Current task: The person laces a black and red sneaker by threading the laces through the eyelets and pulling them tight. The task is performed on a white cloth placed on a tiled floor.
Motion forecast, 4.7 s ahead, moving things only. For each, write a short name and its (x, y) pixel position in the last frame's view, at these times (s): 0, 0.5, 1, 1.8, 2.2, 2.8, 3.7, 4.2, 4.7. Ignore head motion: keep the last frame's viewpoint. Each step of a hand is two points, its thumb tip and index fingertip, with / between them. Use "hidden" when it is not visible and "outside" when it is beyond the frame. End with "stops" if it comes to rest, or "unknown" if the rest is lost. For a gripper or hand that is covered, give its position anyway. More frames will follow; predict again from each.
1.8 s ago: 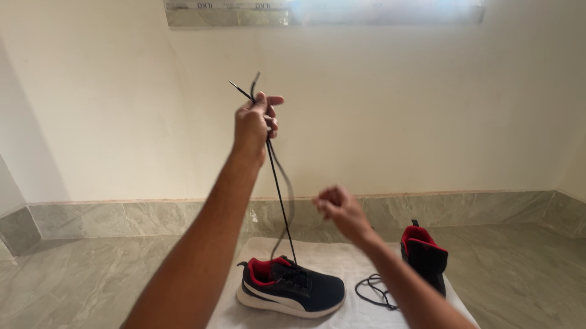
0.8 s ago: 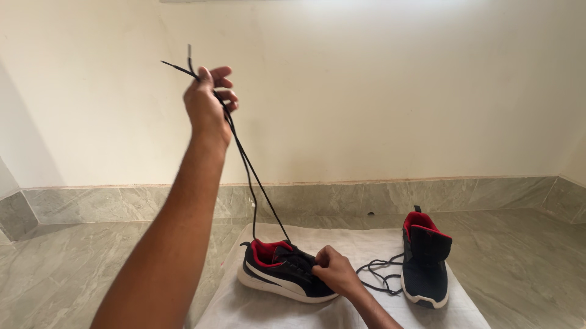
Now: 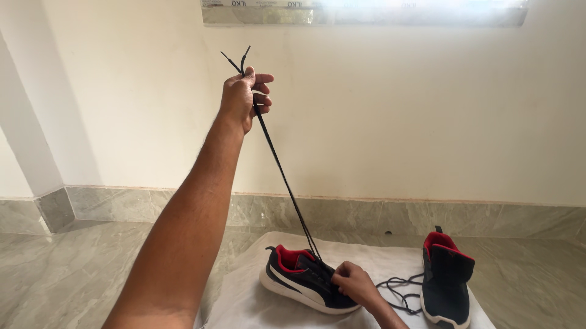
black shoelace: (277, 163) (281, 168) (264, 182) (270, 175) (264, 176) (281, 171) (340, 217) (364, 291) (367, 272)
left hand: (247, 69)/(270, 80) (261, 72)/(281, 90) (283, 106)/(292, 128) (233, 68)/(250, 84) (219, 58)/(239, 76) (244, 57)/(257, 50) (314, 150)/(324, 154) (322, 223)/(335, 230) (340, 214)/(355, 216)
right hand: (334, 277)/(336, 278) (338, 275)/(339, 281) (337, 277)/(341, 282) (336, 273)/(342, 279) (334, 274)/(340, 279) (332, 277)/(341, 269) (373, 220)/(368, 219) (358, 261)/(363, 257) (354, 238)/(344, 243)

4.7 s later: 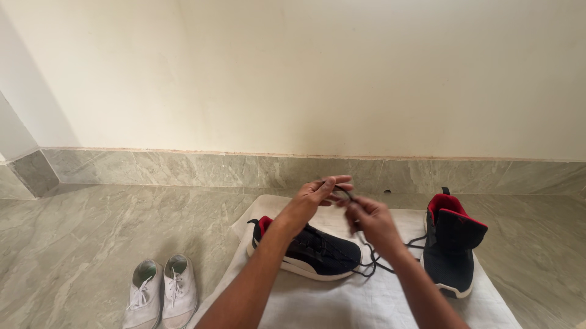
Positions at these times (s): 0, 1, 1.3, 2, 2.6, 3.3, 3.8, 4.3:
black shoelace: (363, 238) (347, 253) (329, 254) (333, 273) (334, 277) stops
left hand: (334, 178)/(350, 180) (282, 237)/(291, 229) (297, 249)/(297, 242) (302, 259)/(301, 250) stops
right hand: (350, 203)/(339, 208) (334, 227)/(324, 227) (314, 249)/(308, 232) (317, 243)/(313, 242) (318, 253)/(316, 255) (319, 248)/(317, 248) (319, 253)/(314, 251) (318, 255)/(315, 253)

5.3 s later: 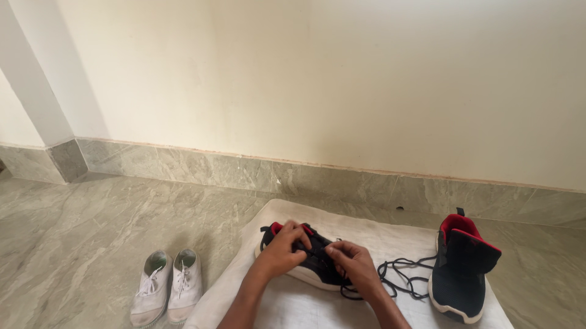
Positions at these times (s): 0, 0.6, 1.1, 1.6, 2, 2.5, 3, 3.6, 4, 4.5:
black shoelace: (346, 285) (350, 284) (349, 285) (403, 245) (409, 229) (387, 266) (366, 213) (394, 236) (373, 247) (354, 246)
left hand: (302, 254)/(305, 248) (306, 264)/(305, 260) (311, 262)/(307, 258) (321, 271)/(319, 261) (327, 265)/(326, 255) (354, 254)/(349, 251) (335, 209)/(336, 210) (339, 224)/(351, 208) (322, 245)/(329, 238) (329, 245)/(326, 242)
right hand: (329, 249)/(327, 252) (341, 244)/(336, 248) (339, 245)/(332, 240) (448, 143)/(438, 140) (498, 104)/(486, 98) (400, 212)/(397, 204) (405, 212)/(397, 215) (438, 180)/(438, 181) (408, 223)/(397, 219) (347, 250)/(341, 242)

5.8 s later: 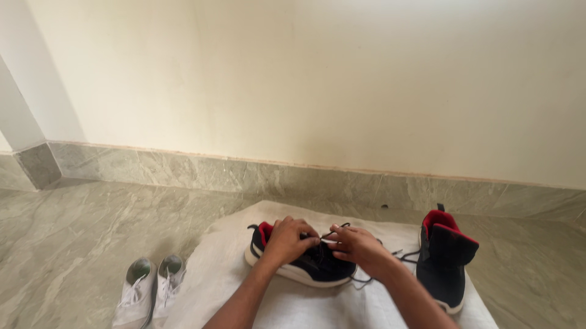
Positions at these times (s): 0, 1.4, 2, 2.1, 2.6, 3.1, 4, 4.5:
black shoelace: (341, 233) (361, 256) stops
left hand: (318, 242)/(315, 241) (306, 250)/(305, 244) (303, 266)/(302, 257) (303, 265)/(301, 258) (300, 267)/(298, 260) (298, 266)/(297, 260) (295, 263)/(289, 259) (297, 267)/(298, 259)
right hand: (337, 224)/(329, 232) (357, 222)/(350, 225) (315, 265)/(311, 258) (315, 265)/(310, 257) (308, 267)/(307, 256) (312, 266)/(309, 253) (304, 266)/(303, 260) (304, 268)/(305, 262)

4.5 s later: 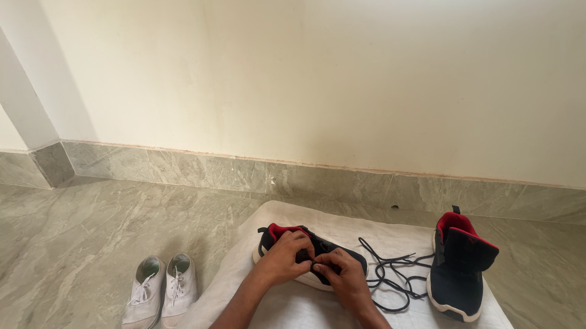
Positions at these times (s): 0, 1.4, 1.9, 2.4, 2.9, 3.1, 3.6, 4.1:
black shoelace: (371, 253) (372, 252) (371, 252) (372, 253) (373, 252) (372, 253) (371, 251) (313, 233)
left hand: (308, 265)/(309, 257) (303, 261)/(303, 257) (304, 261)/(301, 254) (303, 262)/(299, 255) (306, 263)/(297, 259) (305, 261)/(301, 251) (306, 245)/(300, 247) (303, 223)/(305, 223)
right hand: (316, 267)/(316, 261) (318, 260)/(316, 256) (317, 261)/(317, 257) (312, 264)/(311, 257) (313, 265)/(315, 262) (315, 265)/(316, 261) (313, 266)/(314, 254) (313, 245)/(314, 238)

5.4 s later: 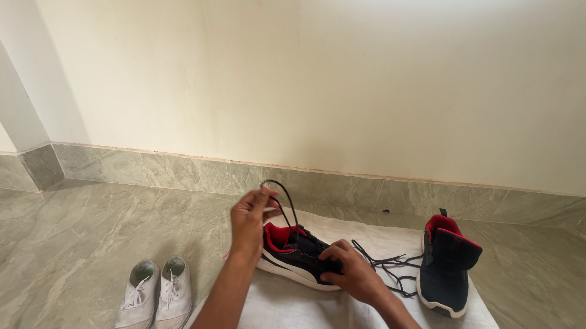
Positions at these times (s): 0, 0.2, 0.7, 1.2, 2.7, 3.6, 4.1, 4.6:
black shoelace: (287, 201) (270, 186) (242, 185) (274, 189) (350, 211) (379, 231) (360, 260) (361, 258)
left hand: (266, 189)/(274, 196) (240, 174)/(250, 177) (200, 171)/(212, 169) (250, 171)/(262, 169) (310, 225)/(312, 228) (345, 247)/(357, 226) (304, 231)/(303, 232) (299, 238)/(299, 228)
right hand: (323, 278)/(321, 258) (325, 261)/(323, 249) (315, 267)/(314, 253) (323, 257)/(322, 250) (398, 199)/(395, 198) (411, 190)/(400, 183) (351, 212)/(347, 209) (315, 240)/(315, 239)

